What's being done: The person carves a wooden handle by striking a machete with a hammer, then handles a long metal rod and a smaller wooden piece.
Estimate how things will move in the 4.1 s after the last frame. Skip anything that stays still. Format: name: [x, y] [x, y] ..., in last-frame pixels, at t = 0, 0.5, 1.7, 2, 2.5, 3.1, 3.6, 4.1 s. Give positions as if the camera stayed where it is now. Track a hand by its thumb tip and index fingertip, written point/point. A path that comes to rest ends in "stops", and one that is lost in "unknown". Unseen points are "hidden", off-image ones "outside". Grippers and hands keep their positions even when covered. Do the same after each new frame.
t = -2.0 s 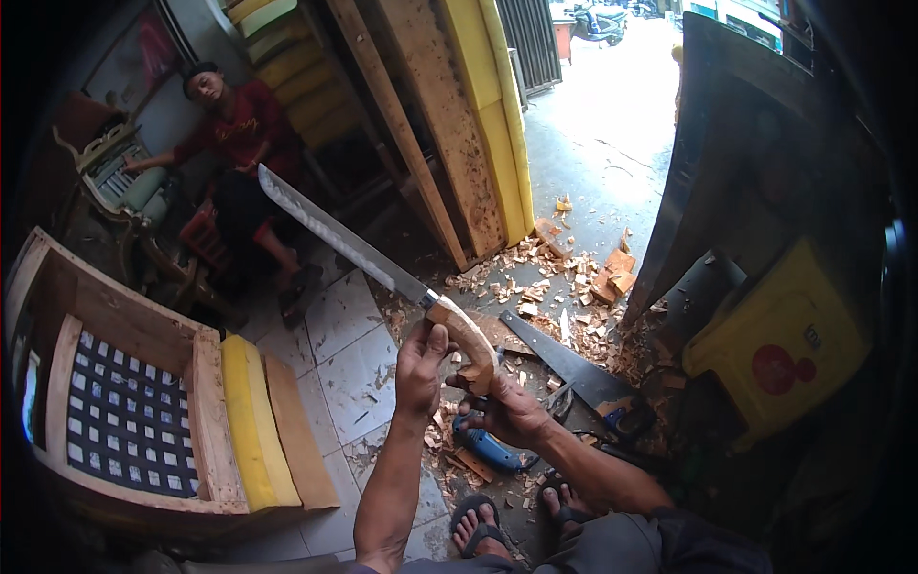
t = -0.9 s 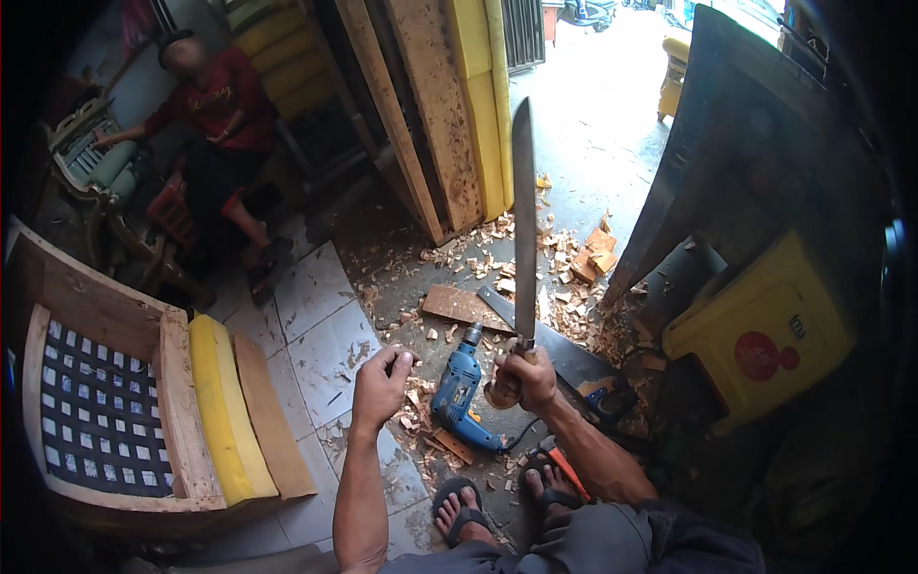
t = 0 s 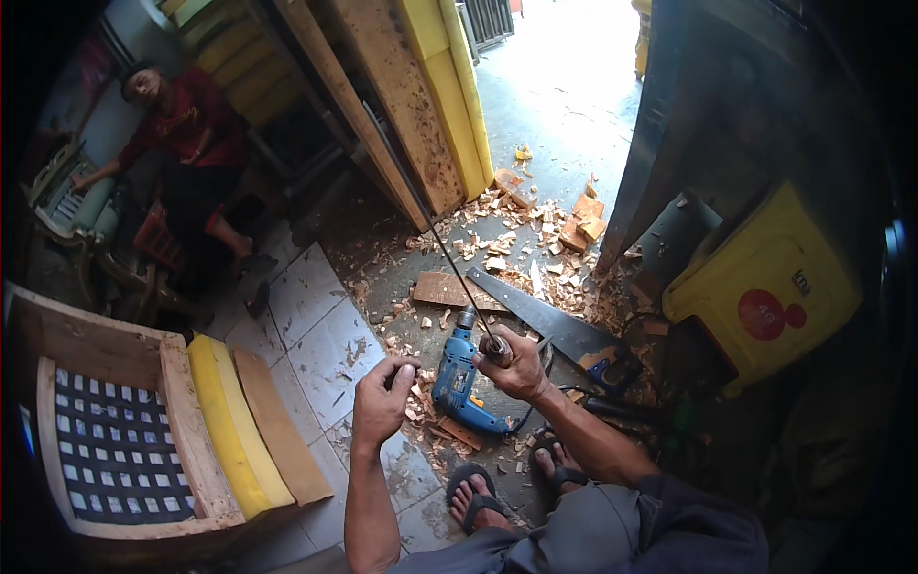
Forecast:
machete with curved wooden handle: [446, 253] [456, 348] [453, 330] [426, 311] [429, 334] [448, 349] [396, 338] [402, 324]
left hand: [409, 367]/[417, 369] [450, 396]/[444, 393] [483, 321]/[480, 339] [474, 304]/[469, 327] [463, 330]/[462, 347] [480, 343]/[481, 361] [450, 344]/[447, 373] [443, 365]/[436, 362]
right hand: [475, 365]/[488, 357] [481, 391]/[488, 385] [477, 349]/[485, 345] [473, 351]/[481, 347] [475, 356]/[481, 352] [479, 355]/[488, 354] [466, 379]/[471, 368] [456, 401]/[461, 391]

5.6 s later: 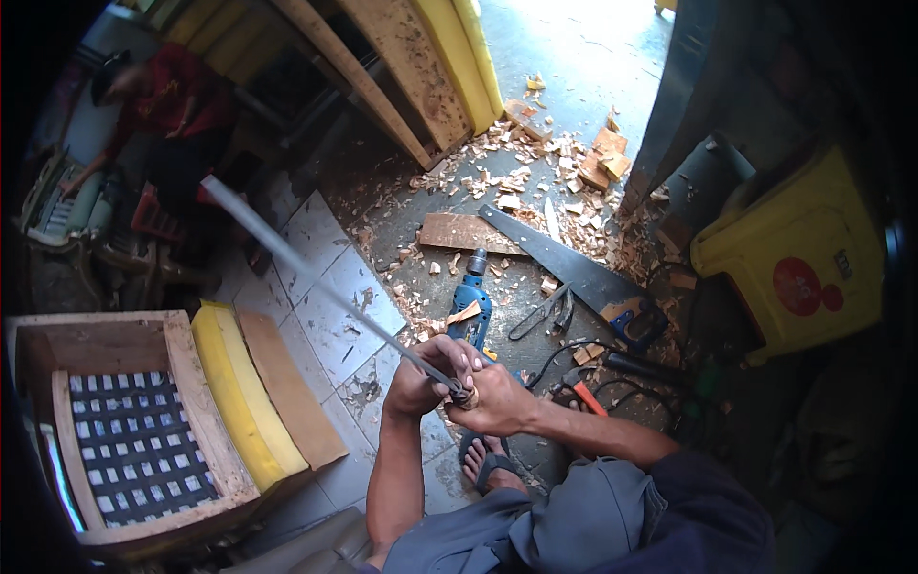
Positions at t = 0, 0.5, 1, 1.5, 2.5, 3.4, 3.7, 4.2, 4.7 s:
machete with curved wooden handle: [370, 326] [463, 302] [460, 306] [448, 314] [431, 319] [416, 310] [423, 309] [451, 351] [453, 359]
left hand: [448, 395]/[459, 364] [456, 327]/[487, 324] [452, 318]/[476, 316] [445, 315]/[472, 314] [425, 316]/[430, 304] [411, 315]/[428, 292] [407, 307]/[425, 302] [428, 353]/[432, 339] [430, 358]/[433, 350]
right hand: [448, 410]/[451, 394] [463, 372]/[477, 347] [501, 335]/[481, 356] [492, 340]/[482, 374] [482, 388]/[467, 377] [456, 398]/[449, 372] [471, 399]/[464, 375] [569, 391]/[538, 346] [553, 403]/[548, 374]

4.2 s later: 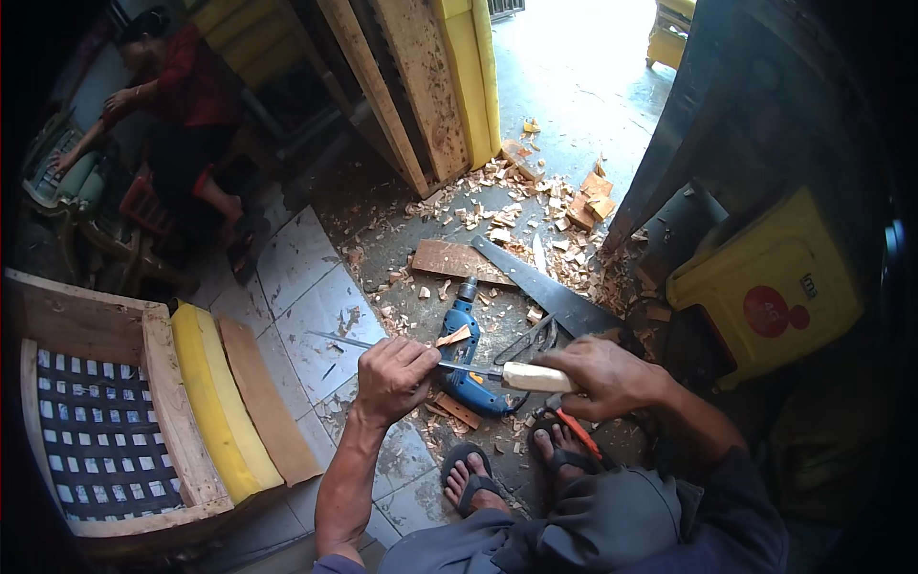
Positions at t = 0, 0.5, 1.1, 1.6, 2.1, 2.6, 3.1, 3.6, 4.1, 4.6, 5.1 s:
machete with curved wooden handle: [453, 364] [455, 372] [457, 367] [454, 369] [448, 374] [457, 360] [466, 349] [454, 375] [443, 382] [434, 394] [435, 388]
left hand: [427, 367]/[433, 353] [431, 372]/[436, 363] [434, 367]/[438, 362] [438, 371]/[435, 364] [447, 376]/[449, 371] [447, 365]/[436, 354] [448, 360]/[435, 350] [435, 382]/[443, 369] [497, 426]/[503, 418] stops
right hand: [566, 402]/[537, 361] [550, 415]/[546, 388] [556, 407]/[555, 382] [552, 415]/[552, 389] [552, 400]/[552, 378] [542, 389]/[544, 343] [601, 259]/[574, 263] [533, 371]/[542, 362] [522, 362]/[532, 361] [512, 376]/[523, 371] [513, 373]/[523, 370]

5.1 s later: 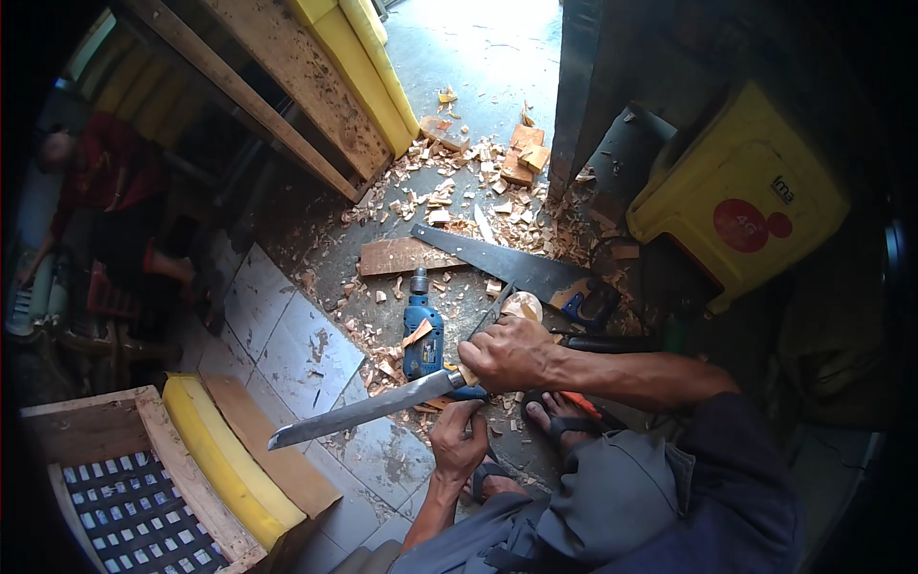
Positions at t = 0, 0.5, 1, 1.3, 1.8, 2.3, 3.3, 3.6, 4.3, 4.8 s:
machete with curved wooden handle: [402, 396] [398, 395] [396, 390] [398, 385] [371, 369] [349, 385] [357, 378] [378, 384] [428, 295] [455, 282]
left hand: [476, 414]/[478, 404] [473, 415]/[475, 404] [473, 410]/[470, 403] [413, 397]/[432, 396] [320, 356]/[356, 373] [344, 371]/[373, 391] [355, 368]/[384, 392] [360, 370]/[394, 393] [479, 370]/[477, 347] [442, 361]/[466, 359]
right hand: [476, 360]/[486, 355] [476, 359]/[484, 356] [475, 360]/[482, 352] [479, 360]/[484, 352] [466, 369]/[474, 366] [465, 376]/[472, 363] [470, 383]/[480, 368] [477, 384]/[486, 372] [466, 381]/[474, 382] [480, 370]/[483, 366]

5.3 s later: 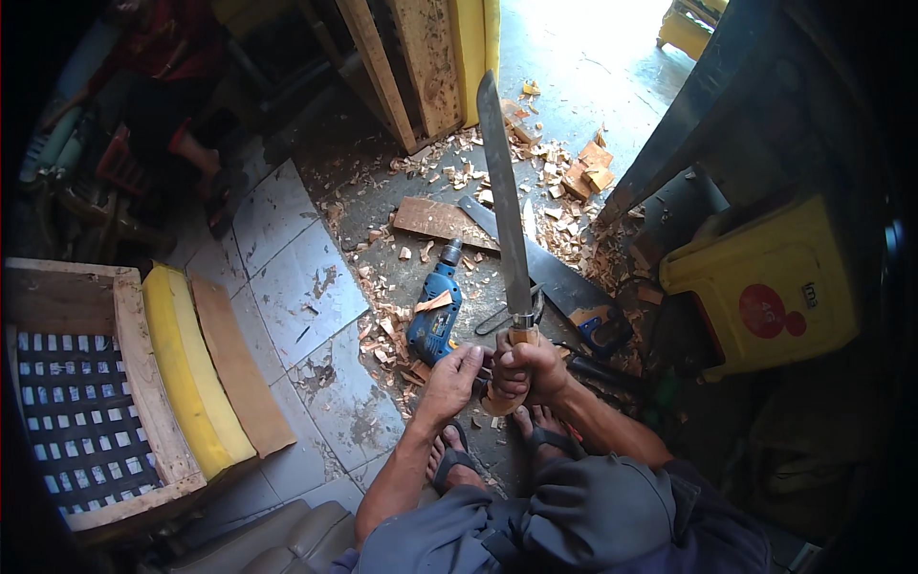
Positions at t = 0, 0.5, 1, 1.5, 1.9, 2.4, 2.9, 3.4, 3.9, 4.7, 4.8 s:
machete with curved wooden handle: [514, 258] [531, 250] [523, 237] [433, 252] [401, 334] [414, 372] [425, 369] [422, 350] [422, 335] [348, 266] [348, 273]
left hand: [475, 347]/[494, 359] [457, 344]/[476, 363] [464, 341]/[489, 358] [464, 348]/[475, 361] [446, 352]/[459, 356] [409, 354]/[440, 384] [415, 363]/[438, 393] [499, 411]/[488, 418] [410, 336]/[428, 333] [350, 275]/[345, 286] [351, 281]/[347, 289]
right hand: [508, 356]/[513, 355] [545, 311]/[493, 299] [504, 329]/[508, 340] [503, 335]/[518, 334] [496, 345]/[512, 341] [503, 345]/[512, 338] [494, 334]/[506, 330] [497, 319]/[509, 317] [480, 329]/[489, 328] [524, 417]/[530, 406] [523, 408]/[529, 400]

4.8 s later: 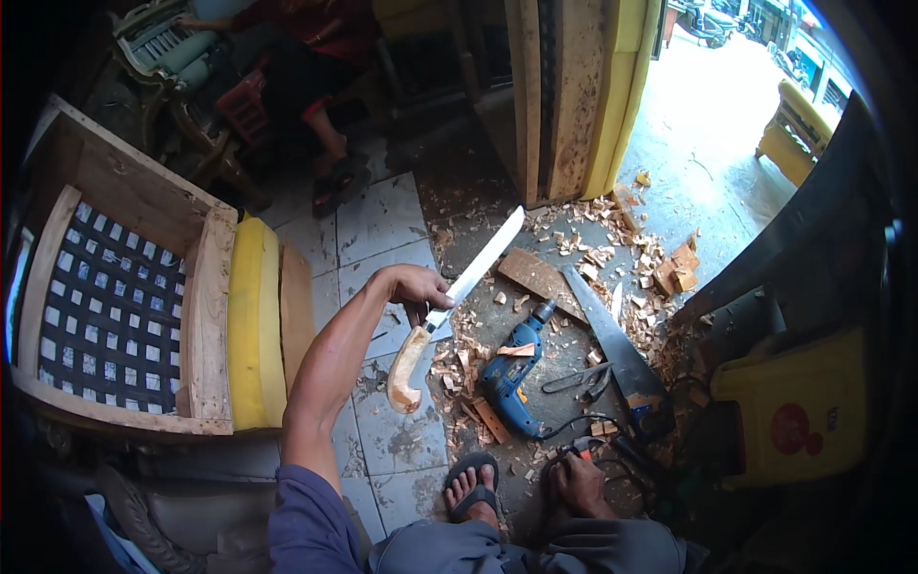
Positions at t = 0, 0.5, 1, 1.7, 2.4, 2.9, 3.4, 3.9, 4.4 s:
machete with curved wooden handle: [450, 297] [434, 313] [424, 311] [441, 280] [430, 264] [441, 261] [446, 259] stops
left hand: [453, 305]/[444, 311] [441, 320]/[430, 324] [429, 319]/[417, 320] [441, 289]/[432, 296] [435, 263]/[440, 272] [449, 261]/[450, 272] [455, 263]/[454, 274] stops

